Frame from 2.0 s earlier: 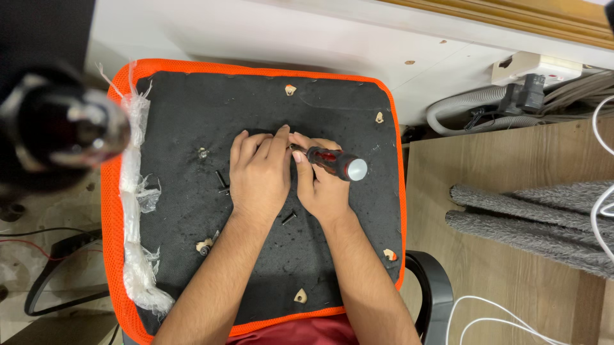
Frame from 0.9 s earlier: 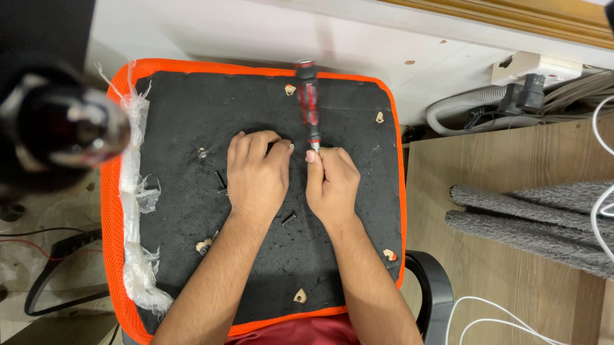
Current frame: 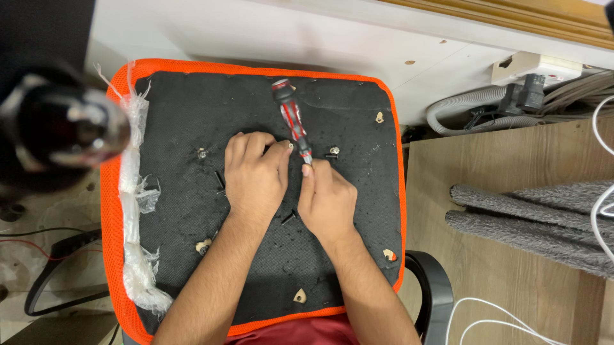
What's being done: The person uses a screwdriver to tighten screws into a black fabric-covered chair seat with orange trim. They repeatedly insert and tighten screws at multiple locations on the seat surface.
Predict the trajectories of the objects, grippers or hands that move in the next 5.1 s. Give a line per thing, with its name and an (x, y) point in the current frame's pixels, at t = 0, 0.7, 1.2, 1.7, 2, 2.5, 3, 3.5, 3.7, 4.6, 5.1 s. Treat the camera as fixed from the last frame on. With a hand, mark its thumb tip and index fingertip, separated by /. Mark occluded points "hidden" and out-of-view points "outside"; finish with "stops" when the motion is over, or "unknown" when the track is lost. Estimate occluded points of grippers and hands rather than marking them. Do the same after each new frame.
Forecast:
red and black screwdriver: (297, 132) (293, 136) (289, 137) (319, 146) (292, 138) (292, 138) (305, 146) (317, 155) (288, 140) (323, 220) (323, 172)
right hand: (307, 165)/(309, 171) (305, 166)/(309, 174) (302, 172)/(309, 178) (317, 177)/(317, 175) (302, 173)/(308, 181) (301, 174)/(307, 182) (308, 178)/(308, 178) (319, 186)/(316, 184) (302, 177)/(308, 185) (292, 179)/(289, 170) (293, 156)/(286, 145)

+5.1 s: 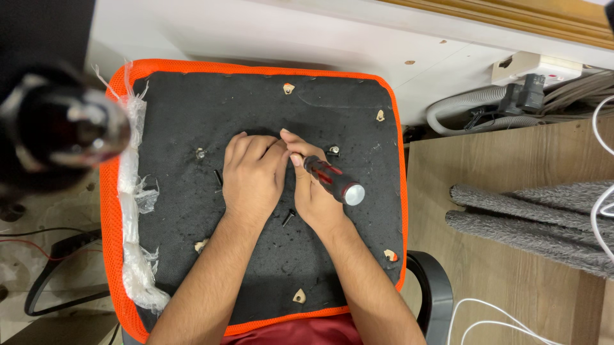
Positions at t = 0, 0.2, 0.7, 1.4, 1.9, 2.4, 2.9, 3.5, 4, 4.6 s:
red and black screwdriver: (324, 172) (316, 171) (314, 161) (311, 156) (310, 152) (314, 149) (318, 152) (327, 152) (327, 158) (322, 159)
right hand: (295, 157)/(287, 145) (289, 156)/(283, 144) (287, 150)/(281, 143) (300, 162)/(310, 147) (307, 161)/(319, 130) (298, 149)/(321, 123) (298, 148)/(325, 142) (309, 152)/(339, 155) (303, 153)/(339, 155) (298, 153)/(331, 154)

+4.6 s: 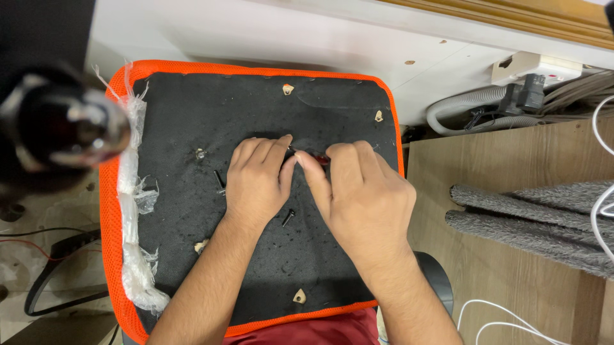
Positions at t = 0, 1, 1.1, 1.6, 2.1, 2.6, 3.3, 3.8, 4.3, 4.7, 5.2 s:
red and black screwdriver: (323, 160) (322, 161) (324, 160) (320, 158) (319, 157) (322, 174) (319, 171) (310, 160) (315, 155) hidden hidden
left hand: (293, 157)/(287, 137) (291, 158)/(288, 137) (293, 156)/(288, 138) (291, 152)/(289, 137) (292, 151)/(288, 139) (292, 158)/(287, 141) (289, 154)/(287, 143) (282, 161)/(279, 152) (286, 161)/(283, 150) (292, 164)/(289, 148) (288, 162)/(282, 142)
right hand: (299, 153)/(333, 154) (303, 164)/(338, 156) (307, 162)/(343, 158) (297, 158)/(331, 153) (294, 157)/(329, 141) (334, 192)/(299, 190) (298, 180)/(306, 192) (288, 170)/(296, 185) (288, 156)/(291, 176) (328, 133)/(307, 157) (323, 111)/(306, 146)

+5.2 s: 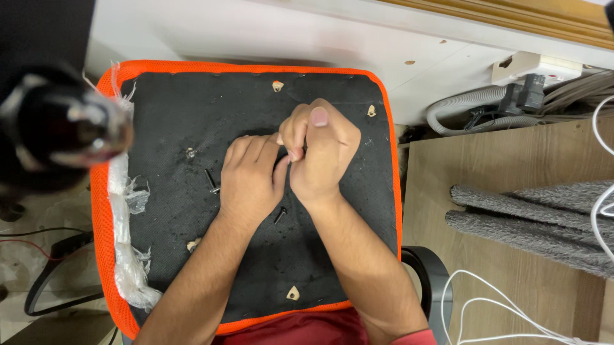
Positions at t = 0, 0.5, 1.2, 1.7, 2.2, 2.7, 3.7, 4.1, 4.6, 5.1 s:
red and black screwdriver: hidden hidden (284, 145) (289, 139) (294, 134) (300, 134) (326, 156) (324, 159) (305, 165) (322, 143)
left hand: (285, 160)/(279, 140) (274, 161)/(265, 145) (279, 149)/(276, 137) (284, 147)/(282, 139) (281, 147)/(281, 135) (287, 164)/(284, 138) (292, 173)/(288, 143) (292, 174)/(287, 143) (290, 179)/(289, 146) (297, 178)/(288, 142)
right hand: (318, 108)/(302, 143) (271, 100)/(275, 139) (314, 85)/(298, 125) (315, 99)/(305, 135) (312, 84)/(304, 127) (312, 88)/(312, 125) (297, 155)/(308, 132) (298, 156)/(305, 152) (286, 159)/(293, 148) (312, 151)/(304, 135)

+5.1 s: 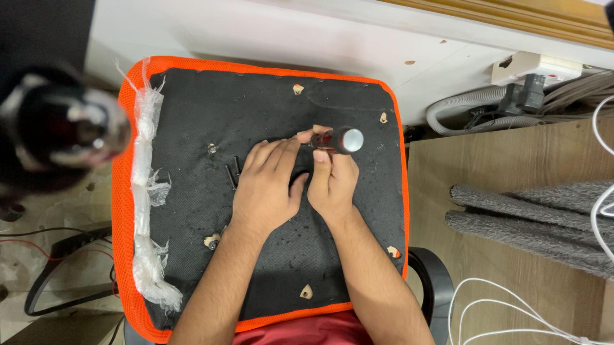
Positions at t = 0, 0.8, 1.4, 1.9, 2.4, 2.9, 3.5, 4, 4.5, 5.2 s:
red and black screwdriver: (330, 141) (421, 126) (306, 171) (299, 159) (305, 156) (312, 160) (314, 160) (314, 159) (314, 158) (302, 155)
left hand: (303, 175)/(295, 140) (297, 146)/(297, 138) (300, 170)/(296, 141) (300, 166)/(290, 145) (305, 169)/(297, 147) (311, 174)/(302, 152) (312, 175)/(303, 152) (312, 174)/(303, 151) (311, 174)/(302, 150) (303, 168)/(295, 146)
right hand: (320, 148)/(312, 133) (408, 135)/(406, 118) (307, 186)/(308, 176) (371, 143)/(367, 131) (339, 156)/(343, 137) (340, 157)/(342, 136) (341, 155)/(343, 132) (339, 154)/(342, 137) (354, 148)/(355, 134) (366, 152)/(348, 135)

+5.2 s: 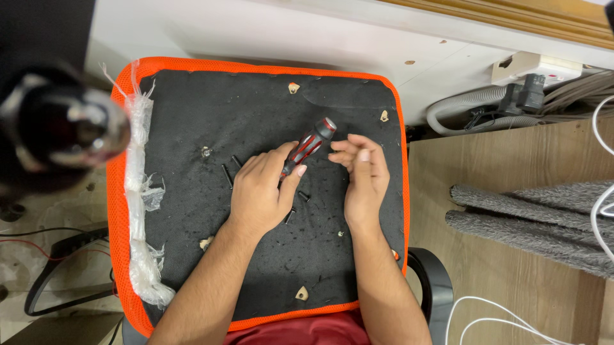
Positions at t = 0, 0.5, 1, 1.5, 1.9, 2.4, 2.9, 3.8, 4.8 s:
red and black screwdriver: (301, 154) (317, 147) (316, 156) (321, 163) (329, 162) (279, 188) (280, 185) (286, 184) (295, 182)
small silver threaded fastener: hidden hidden hidden hidden (282, 149) (238, 137) (231, 136) (237, 136) (241, 138)
left hand: (302, 167)/(295, 145) (305, 172)/(302, 155) (291, 167)/(298, 153) (296, 164)/(293, 158) (277, 155)/(280, 145) (228, 137)/(245, 125) (221, 136)/(237, 125) (229, 137)/(246, 132) (235, 138)/(250, 134)
right hand: (366, 151)/(348, 134) (357, 153)/(346, 150) (333, 164)/(315, 144) (331, 175)/(312, 166) (332, 166)/(323, 147) (286, 197)/(283, 178) (285, 192)/(282, 172) (290, 190)/(287, 169) (287, 187)/(302, 178)

